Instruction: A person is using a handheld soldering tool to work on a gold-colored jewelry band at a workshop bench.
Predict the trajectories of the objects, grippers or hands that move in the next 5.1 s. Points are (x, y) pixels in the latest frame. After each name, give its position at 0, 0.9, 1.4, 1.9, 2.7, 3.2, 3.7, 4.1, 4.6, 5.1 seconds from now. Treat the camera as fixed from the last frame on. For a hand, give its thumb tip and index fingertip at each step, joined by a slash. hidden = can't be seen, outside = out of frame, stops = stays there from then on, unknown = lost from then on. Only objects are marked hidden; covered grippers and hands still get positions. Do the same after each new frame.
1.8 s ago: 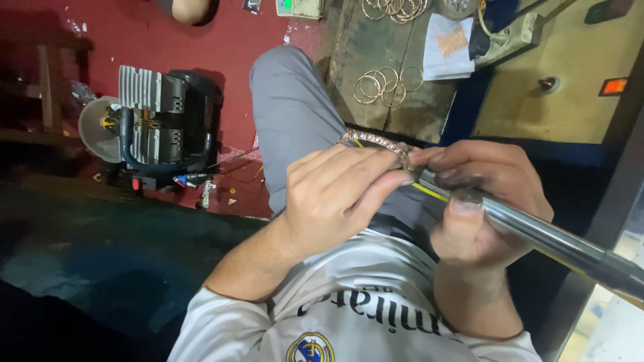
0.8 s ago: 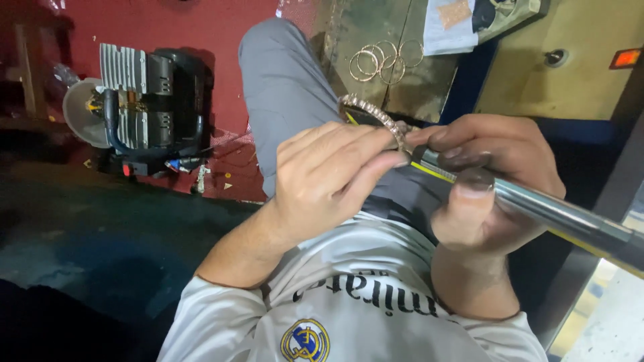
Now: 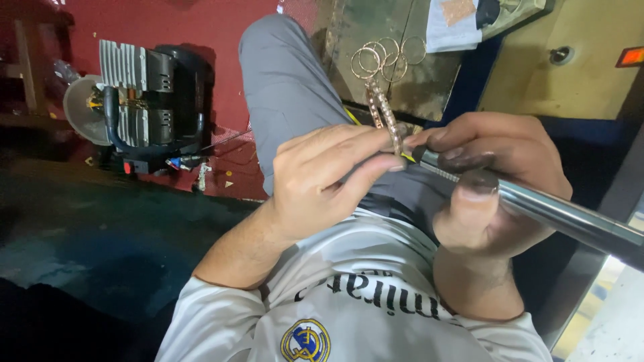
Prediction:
patterned gold bangle: (384, 116) (386, 120) (370, 125) (363, 126) (367, 119) (376, 119) (372, 114) (364, 118) (375, 118) (387, 121)
steel handpiece tool with hose: (538, 206) (509, 200) (513, 201) (502, 193) (497, 190) (495, 189) (494, 190) (495, 189) (497, 190) (513, 194)
right hand: (475, 177)/(458, 153) (467, 178)/(453, 162) (460, 180)/(447, 158) (457, 173)/(446, 150) (456, 167)/(444, 157) (455, 168)/(444, 160) (452, 167)/(439, 159) (454, 163)/(444, 157) (457, 166)/(445, 162) (462, 175)/(448, 159)

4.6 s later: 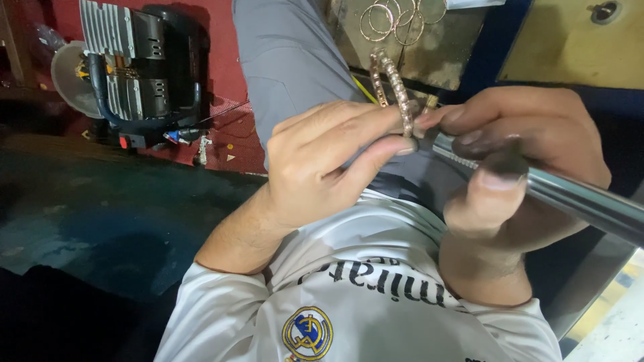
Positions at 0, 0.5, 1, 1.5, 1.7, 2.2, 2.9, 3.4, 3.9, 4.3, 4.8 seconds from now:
patterned gold bangle: (391, 90) (406, 94) (377, 59) (364, 71) (357, 81) (356, 89) (397, 74) (401, 89) (399, 92) (390, 93) (376, 91)
steel handpiece tool with hose: (551, 188) (569, 191) (599, 159) (550, 184) (540, 185) (538, 184) (600, 183) (575, 203) (569, 199) (574, 201) (585, 200)
left hand: (407, 144)/(399, 123) (409, 146)/(405, 121) (383, 126)/(368, 83) (388, 119)/(376, 95) (391, 126)/(369, 106) (396, 129)/(370, 108) (397, 139)/(387, 86) (403, 144)/(394, 116) (401, 147)/(393, 113) (401, 142)/(392, 117) (410, 138)/(390, 117)
right hand: (506, 160)/(477, 146) (507, 169)/(481, 142) (546, 113)/(566, 87) (480, 166)/(464, 135) (462, 166)/(457, 130) (461, 156)/(455, 128) (544, 171)/(497, 135) (501, 184)/(472, 139) (498, 181)/(467, 148) (501, 170)/(473, 137) (504, 171)/(470, 134)

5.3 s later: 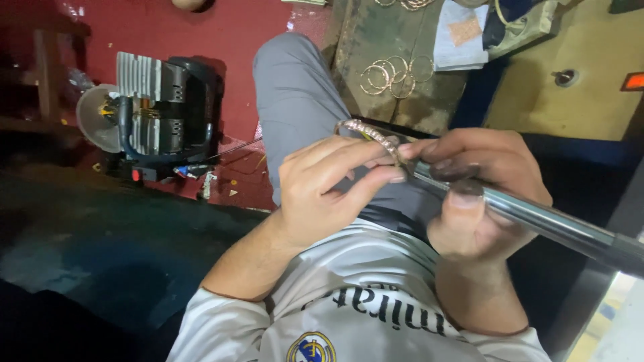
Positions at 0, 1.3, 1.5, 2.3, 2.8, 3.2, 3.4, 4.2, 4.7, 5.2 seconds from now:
patterned gold bangle: (372, 138) (367, 138) (367, 139) (368, 136) (376, 131) (380, 129) (378, 128) (381, 133) (385, 133) (371, 138)
steel handpiece tool with hose: (528, 214) (517, 211) (510, 209) (501, 203) (489, 201) (490, 198) (493, 199) (502, 208) (497, 204) (505, 202)

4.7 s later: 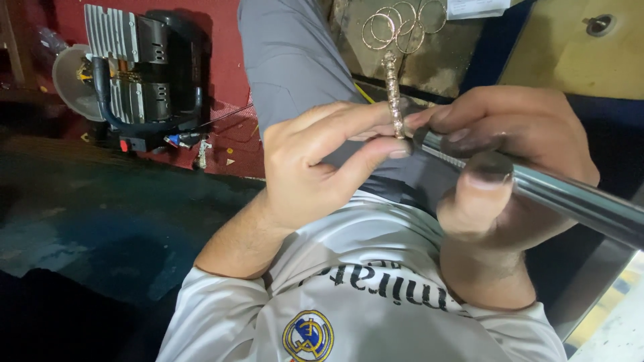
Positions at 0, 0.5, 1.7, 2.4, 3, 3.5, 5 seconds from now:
patterned gold bangle: (393, 95) (375, 102) (377, 91) (382, 94) (393, 96) (441, 91) (433, 94)
steel handpiece tool with hose: (538, 187) (547, 185) (604, 205) (587, 195) (596, 203) outside (641, 228)
left hand: (405, 141)/(396, 116) (412, 143)/(393, 122) (397, 137)/(383, 116) (398, 132)/(387, 114) (399, 134)/(397, 103) (464, 141)/(445, 123) (447, 140)/(440, 117)
right hand: (485, 163)/(470, 136) (486, 156)/(466, 129) (479, 163)/(473, 133) (493, 156)/(451, 125) (509, 163)/(462, 132) (609, 208)/(536, 164) (572, 182)/(519, 152)

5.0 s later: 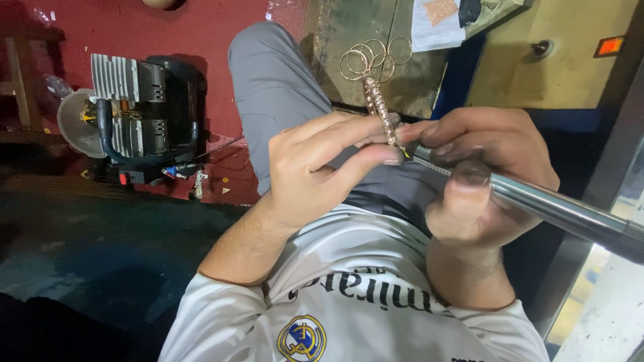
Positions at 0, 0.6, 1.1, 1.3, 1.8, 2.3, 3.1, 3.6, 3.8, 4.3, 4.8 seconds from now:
patterned gold bangle: (380, 112) (385, 114) (412, 93) (455, 113) (448, 118) (436, 117) (402, 120) (396, 123) (396, 123) (392, 122) (390, 123)
steel handpiece tool with hose: (528, 200) (587, 235) outside outside (604, 231) (579, 219) (564, 202) (565, 199) (564, 201) stops
left hand: (396, 148)/(389, 130) (380, 154)/(376, 132) (419, 144)/(409, 108) (460, 167)/(447, 142) (447, 169)/(442, 144) (435, 167)/(425, 143) (429, 160)/(412, 141) (431, 157)/(412, 135) (431, 155)/(411, 138) (427, 154)/(410, 139) (427, 152)/(410, 140)
right hand: (467, 167)/(448, 152) (507, 198)/(473, 150) (555, 243)/(563, 127) outside/(575, 165) (552, 220)/(517, 175) (539, 195)/(509, 164) (519, 172)/(469, 162) (516, 169)/(479, 151) (512, 166)/(478, 152) (513, 173)/(478, 155) (510, 170)/(480, 149)

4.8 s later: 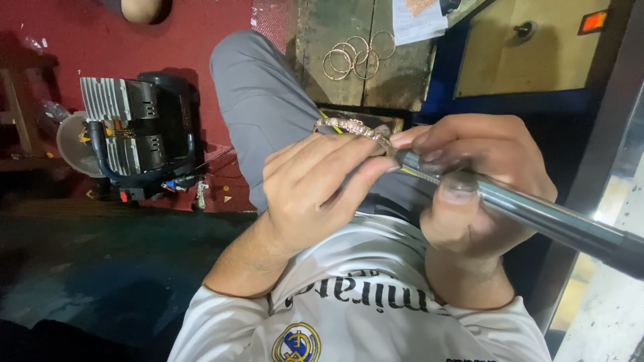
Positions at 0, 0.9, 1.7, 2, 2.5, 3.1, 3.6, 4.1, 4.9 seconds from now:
patterned gold bangle: (354, 133) (361, 128) (367, 124) (364, 118) (362, 129) (357, 130) (351, 131) (332, 136) (338, 132)
steel handpiece tool with hose: (515, 206) (519, 204) (524, 209) (495, 196) (514, 208) (494, 210) (483, 202) (489, 203) (470, 201)
left hand: (394, 159)/(376, 148) (385, 163)/(374, 144) (381, 162)/(379, 154) (384, 163)/(372, 144) (373, 163)/(368, 153) (374, 170)/(366, 148) (374, 165)/(363, 145) (368, 164)/(353, 152) (363, 168)/(351, 150)
right hand: (458, 181)/(441, 154) (454, 174)/(440, 162) (440, 177)/(437, 163) (445, 173)/(438, 158) (431, 180)/(423, 158) (421, 191)/(412, 159) (417, 178)/(410, 156) (408, 177)/(405, 156) (407, 184)/(408, 158)

